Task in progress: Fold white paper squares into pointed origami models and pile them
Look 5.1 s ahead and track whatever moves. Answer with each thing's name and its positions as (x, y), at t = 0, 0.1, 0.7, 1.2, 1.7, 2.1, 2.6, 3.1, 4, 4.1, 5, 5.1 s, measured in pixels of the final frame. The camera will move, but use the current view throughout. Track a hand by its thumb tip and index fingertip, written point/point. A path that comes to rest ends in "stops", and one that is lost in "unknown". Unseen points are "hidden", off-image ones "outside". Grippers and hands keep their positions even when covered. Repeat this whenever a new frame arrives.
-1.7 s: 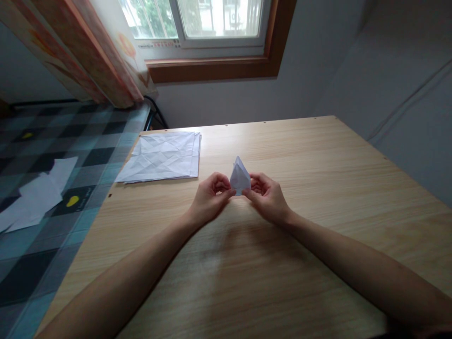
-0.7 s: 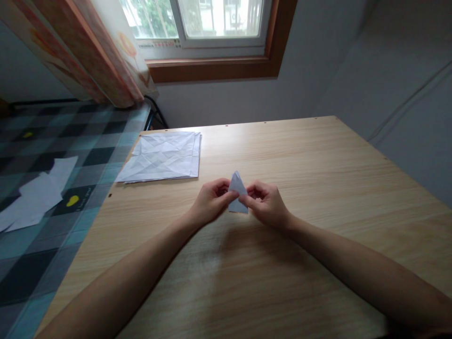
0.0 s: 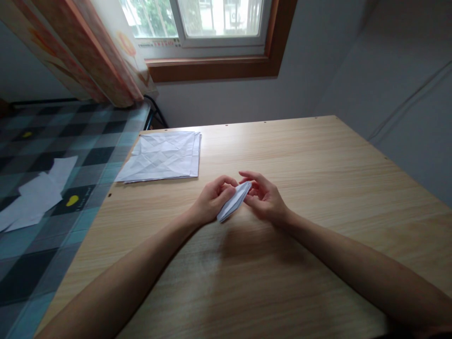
white origami crane: (235, 201) (236, 201) (240, 190) (240, 191) (240, 197) (239, 199) (238, 197) (236, 199) (239, 192) stops
left hand: (239, 188)/(235, 192) (241, 190)/(232, 190) (242, 195)/(240, 194) (243, 195)/(239, 191) (242, 193)/(241, 195) (243, 193)/(241, 195) (241, 191)/(237, 195) (245, 199)/(239, 194) (244, 198)/(238, 191) (243, 196)/(238, 195) (248, 206)/(239, 202) (246, 203)/(239, 202)
right hand: (242, 197)/(240, 176) (239, 201)/(237, 182) (243, 190)/(247, 190) (242, 195)/(246, 187) (247, 192)/(250, 180) (246, 194)/(248, 186) (248, 189)/(249, 191) (245, 193)/(247, 194) (244, 187)/(248, 192) (245, 186)/(249, 191) (243, 205)/(245, 196) (242, 206)/(245, 197)

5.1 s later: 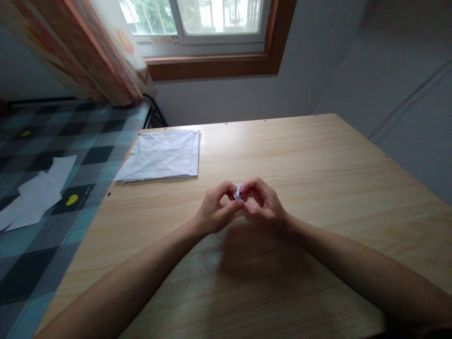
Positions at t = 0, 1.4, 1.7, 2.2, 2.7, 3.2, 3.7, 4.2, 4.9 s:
white origami crane: (239, 192) (243, 171) (243, 170) (244, 170) (252, 170) (284, 143) (306, 135) (308, 136) (311, 143)
creased white paper square: (163, 153) (163, 153) (163, 153) (163, 153) (163, 153) (163, 153) (163, 153) (156, 152) (196, 155)
left hand: (244, 202)/(238, 201) (216, 170)/(211, 177) (214, 169)/(210, 177) (213, 169)/(208, 177) (218, 171)/(213, 178) (208, 167)/(205, 172) (188, 166)/(173, 152) (187, 169)/(180, 161) (207, 182)/(217, 165)
right hand: (241, 205)/(244, 196) (270, 166)/(273, 164) (271, 166)/(275, 163) (273, 166)/(276, 163) (276, 162)/(279, 161) (305, 149)/(309, 149) (313, 149)/(319, 145) (311, 149)/(323, 140) (324, 156)/(340, 144)

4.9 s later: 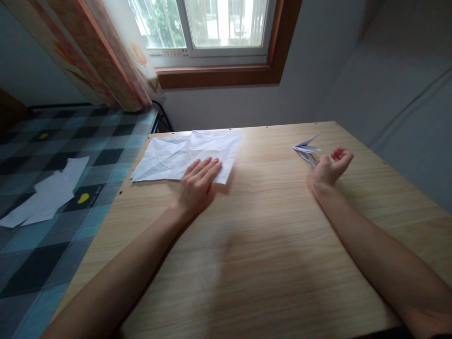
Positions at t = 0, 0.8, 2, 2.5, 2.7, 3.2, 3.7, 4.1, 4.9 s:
creased white paper square: (208, 156) (243, 190) (257, 201) (263, 170) (278, 133) (248, 186) (249, 183) (250, 175) (251, 176)
left hand: (214, 182)/(223, 166) (242, 203)/(236, 177) (236, 212)/(236, 182) (231, 191)/(220, 160) (228, 187)/(215, 157) (223, 182)/(214, 155) (227, 197)/(233, 189) (222, 181)/(209, 155) (233, 194)/(240, 184)
right hand: (322, 161)/(336, 149) (243, 200)/(240, 176) (272, 167)/(272, 160) (283, 155)/(287, 151) (302, 141)/(307, 139) (276, 180)/(276, 184) (275, 196)/(269, 188) (273, 174)/(279, 176) (225, 193)/(227, 169)

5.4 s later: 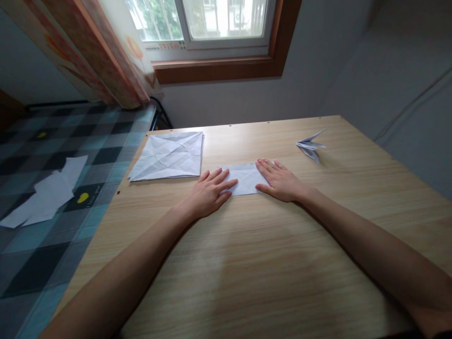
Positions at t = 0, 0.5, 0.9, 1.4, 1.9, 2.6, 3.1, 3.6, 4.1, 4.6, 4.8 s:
creased white paper square: (248, 179) (251, 181) (247, 182) (239, 183) (236, 182) (236, 181) (237, 182) (237, 182) (232, 182) (240, 179) (242, 174)
left hand: (230, 192)/(237, 182) (230, 193)/(234, 182) (232, 194)/(234, 184) (245, 205)/(244, 204) (240, 195)/(243, 187) (245, 201)/(247, 196) (242, 202)/(241, 199) (243, 204)/(244, 201) (243, 202)/(240, 201) (241, 197)/(242, 195) (232, 183)/(235, 181)
right hand: (255, 185)/(254, 164) (269, 197)/(267, 171) (270, 198)/(267, 201) (258, 207)/(255, 202) (266, 188)/(261, 184) (247, 214)/(245, 184) (256, 215)/(255, 182) (260, 203)/(255, 186) (262, 199)/(256, 198) (262, 205)/(253, 205) (268, 197)/(261, 203)

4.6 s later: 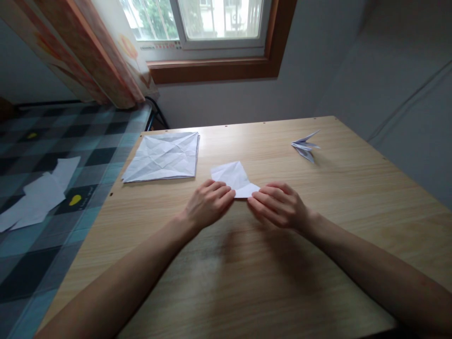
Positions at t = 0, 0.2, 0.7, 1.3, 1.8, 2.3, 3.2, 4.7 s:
creased white paper square: (233, 181) (235, 175) (237, 171) (241, 194) (240, 186) (236, 185) (237, 188) (231, 168)
left hand: (235, 199)/(235, 197) (225, 185)/(228, 182) (226, 178)/(221, 172) (234, 201)/(236, 198) (237, 199)/(228, 206) (235, 201)/(245, 189) (235, 199)/(227, 173) (227, 185)/(224, 169)
right hand: (255, 206)/(246, 206) (260, 198)/(253, 205) (260, 198)/(245, 199) (255, 211)/(249, 208) (258, 192)/(268, 198) (241, 213)/(239, 184) (271, 219)/(256, 202) (239, 180)/(249, 169)

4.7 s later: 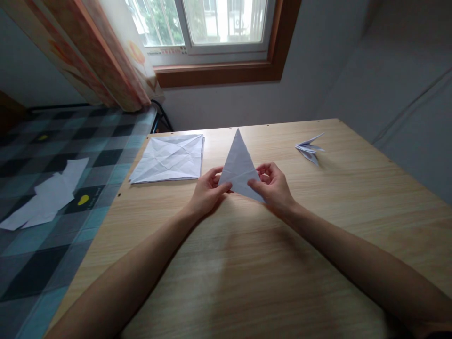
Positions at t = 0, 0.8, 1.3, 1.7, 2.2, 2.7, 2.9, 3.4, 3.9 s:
creased white paper square: (239, 169) (243, 180) (245, 180) (251, 182) (246, 191) (245, 192) (242, 198) (243, 195) (246, 193)
left hand: (235, 186)/(232, 171) (255, 209)/(236, 164) unknown
right hand: (247, 181)/(257, 170) (239, 188)/(244, 180) (242, 188)/(246, 177) (248, 186)/(251, 178) (258, 183)/(247, 178) (246, 196)/(241, 176) (234, 216)/(230, 177) (236, 211)/(236, 177) (247, 203)/(249, 174)

